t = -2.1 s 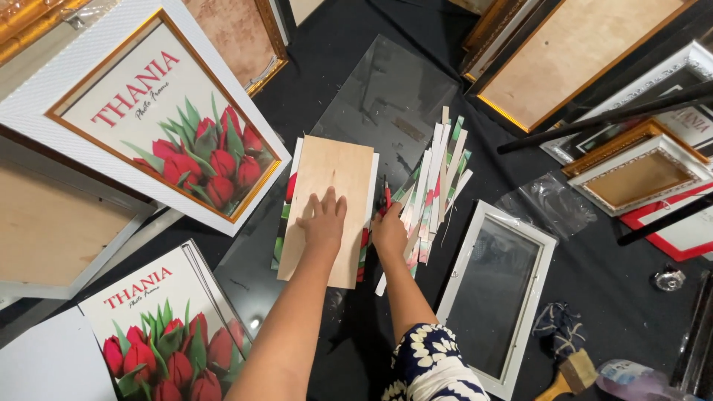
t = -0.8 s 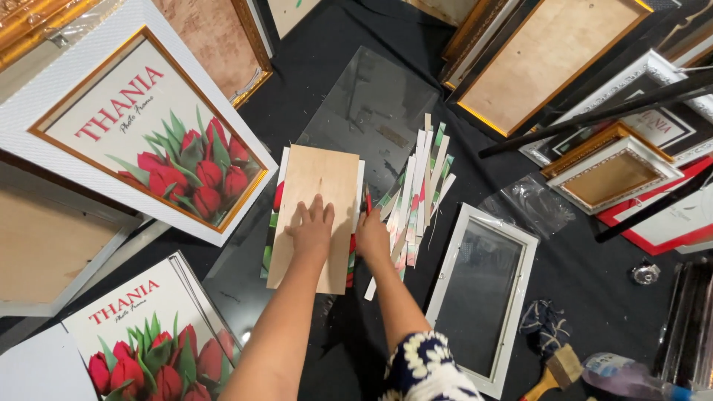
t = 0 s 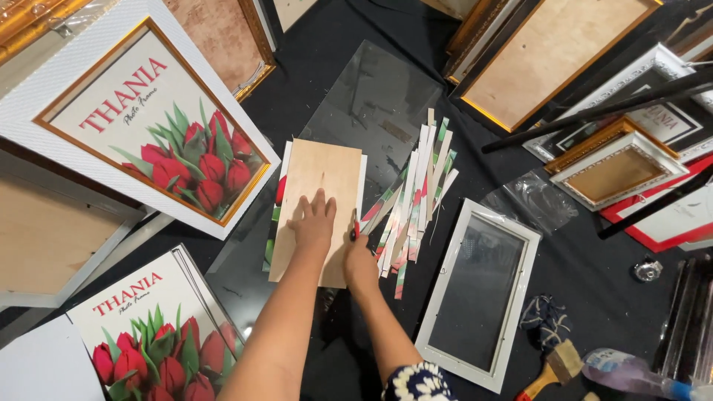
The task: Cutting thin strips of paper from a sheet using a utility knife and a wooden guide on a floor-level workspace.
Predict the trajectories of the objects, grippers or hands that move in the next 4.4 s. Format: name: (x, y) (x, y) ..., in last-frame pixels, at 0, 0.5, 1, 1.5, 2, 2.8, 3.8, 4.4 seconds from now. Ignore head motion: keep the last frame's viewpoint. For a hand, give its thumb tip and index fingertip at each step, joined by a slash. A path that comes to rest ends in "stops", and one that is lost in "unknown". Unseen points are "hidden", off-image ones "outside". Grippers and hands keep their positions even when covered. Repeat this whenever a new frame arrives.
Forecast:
red utility knife: (355, 227) (373, 167) (359, 205) (384, 206) (379, 185) (363, 171) (365, 164) (374, 202)
right hand: (353, 245)/(353, 249) (367, 180)/(371, 186) (358, 222)/(359, 224) (371, 221)/(381, 220) (358, 203)/(377, 201) (362, 188)/(362, 188) (364, 178)/(364, 182) (365, 215)/(367, 224)

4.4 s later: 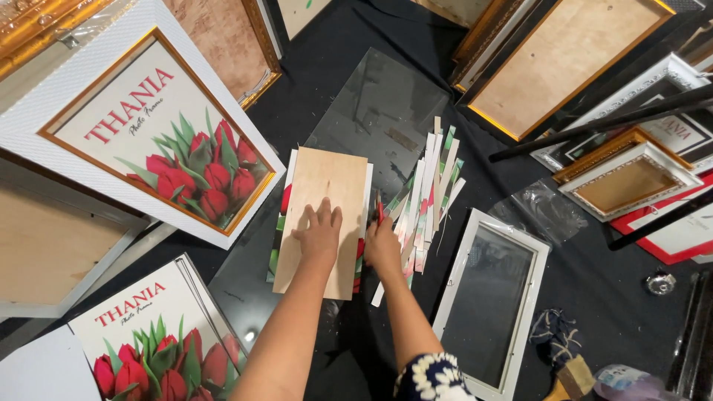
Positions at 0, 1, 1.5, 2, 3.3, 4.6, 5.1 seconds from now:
red utility knife: (380, 211) (376, 231) (384, 185) (369, 178) (364, 247) (371, 170) (365, 237)
right hand: (370, 224)/(373, 233) (370, 243)/(376, 248) (375, 202)/(386, 201) (366, 193)/(369, 196) (362, 269)/(365, 272) (367, 188)/(369, 191) (362, 254)/(364, 258)

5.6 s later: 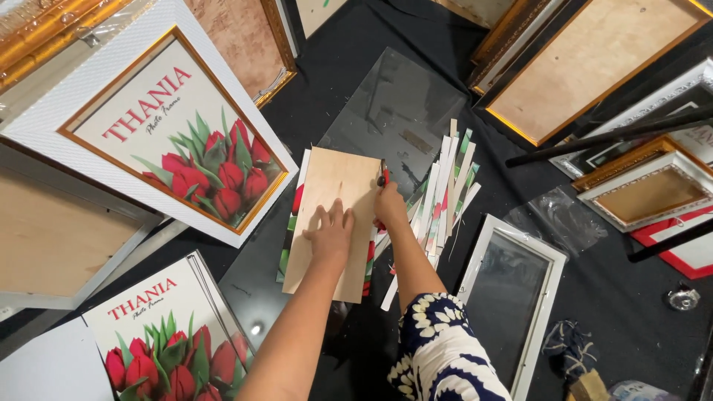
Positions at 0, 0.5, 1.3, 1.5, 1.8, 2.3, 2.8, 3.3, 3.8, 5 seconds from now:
red utility knife: (384, 176) (377, 231) (382, 181) (376, 218) (399, 221) (397, 191) (390, 231) (398, 205) (391, 202) (368, 265)
left hand: (331, 260)/(346, 213) (331, 262)/(347, 215) (331, 256)/(347, 213) (329, 254)/(347, 213) (329, 253)/(347, 212) (327, 251)/(347, 210) (328, 253)/(347, 213) (335, 224)/(354, 189) (347, 253)/(345, 220) (330, 259)/(343, 219)
right hand: (381, 189)/(383, 196) (375, 250)/(375, 253) (379, 196)/(381, 198) (374, 236)/(374, 237) (387, 235)/(395, 239) (385, 210)/(397, 208) (371, 252)/(391, 241) (376, 223)/(398, 217) (372, 222)/(395, 218) (365, 284)/(367, 284)

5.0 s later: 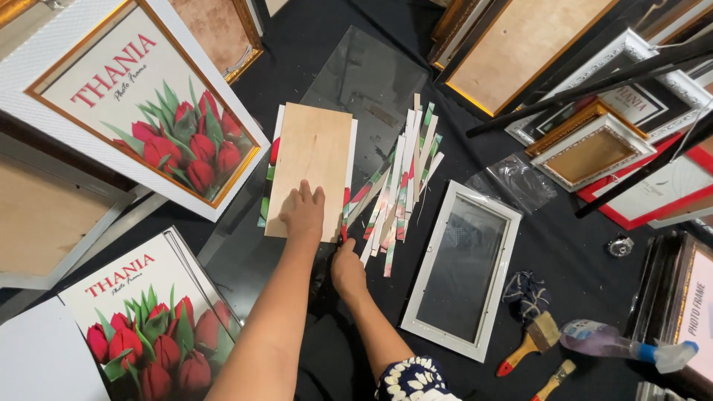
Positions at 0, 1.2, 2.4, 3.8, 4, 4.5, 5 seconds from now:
red utility knife: (343, 233) (350, 200) (348, 198) (347, 210) (345, 264) (366, 193) (371, 196)
right hand: (341, 250)/(344, 251) (349, 212)/(350, 218) (346, 212)/(349, 218) (344, 231)/(346, 229) (343, 285)/(345, 285) (345, 211)/(366, 204) (361, 208)/(369, 207)

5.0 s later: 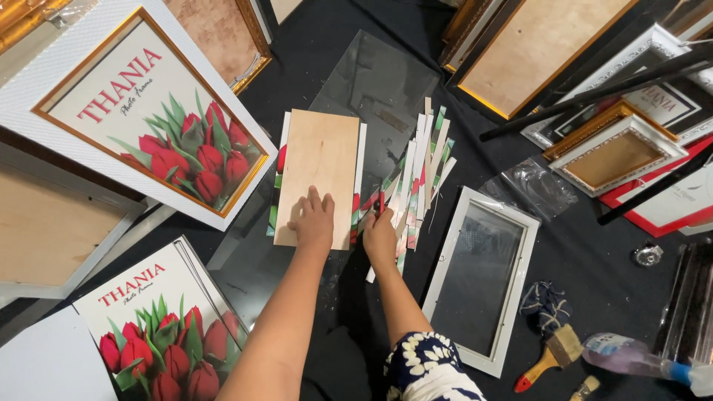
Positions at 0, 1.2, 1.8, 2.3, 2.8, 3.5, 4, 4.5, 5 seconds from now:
red utility knife: (381, 203) (365, 222) (353, 250) (361, 215) (362, 262) (398, 222) (400, 248) stops
wooden guide board: (316, 178) (316, 178) (316, 178) (316, 178) (316, 178) (316, 178) (324, 179) (325, 176) (338, 181)
tulip-printed paper sheets: (280, 173) (280, 173) (280, 173) (280, 173) (280, 173) (280, 173) (285, 174) (287, 170) (303, 174)
left hand: (317, 237)/(326, 198) (316, 235)/(326, 196) (317, 238)/(326, 197) (318, 237)/(327, 197) (317, 237)/(327, 199) (320, 240)/(329, 199) (333, 245)/(326, 196) (335, 239)/(327, 189) (342, 248)/(337, 196)
right hand: (371, 215)/(379, 214) (357, 237)/(361, 242) (352, 274)/(354, 268) (358, 231)/(361, 234) (356, 281)/(363, 282) (393, 240)/(404, 229) (348, 240)/(358, 226) (350, 226)/(353, 226) (359, 231)/(362, 229)

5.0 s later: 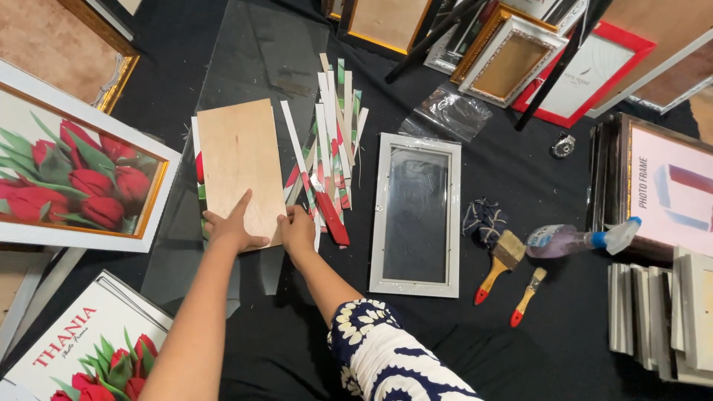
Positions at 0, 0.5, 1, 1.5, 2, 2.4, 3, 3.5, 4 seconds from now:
wooden guide board: (242, 175) (266, 179) (277, 150) (242, 209) (236, 200) (237, 198) (232, 193) stops
tulip-printed paper sheets: (200, 179) (271, 186) (277, 188) (281, 189) (275, 187) (276, 185) (271, 181) stops
left hand: (268, 240)/(246, 191) (273, 174)/(280, 160) (241, 167)/(233, 170) (207, 205)/(194, 210) (211, 206)/(194, 205) (211, 205)/(196, 205) (204, 199)/(188, 201) (252, 234)/(237, 184) (254, 236)/(238, 187)
right hand: (280, 218)/(285, 215) (333, 185)/(325, 184) (369, 148)/(403, 119) (283, 222)/(292, 209) (271, 215)/(282, 204) (286, 207)/(288, 198) (278, 216)/(277, 201) (276, 217)/(271, 200) (277, 218)/(271, 200)

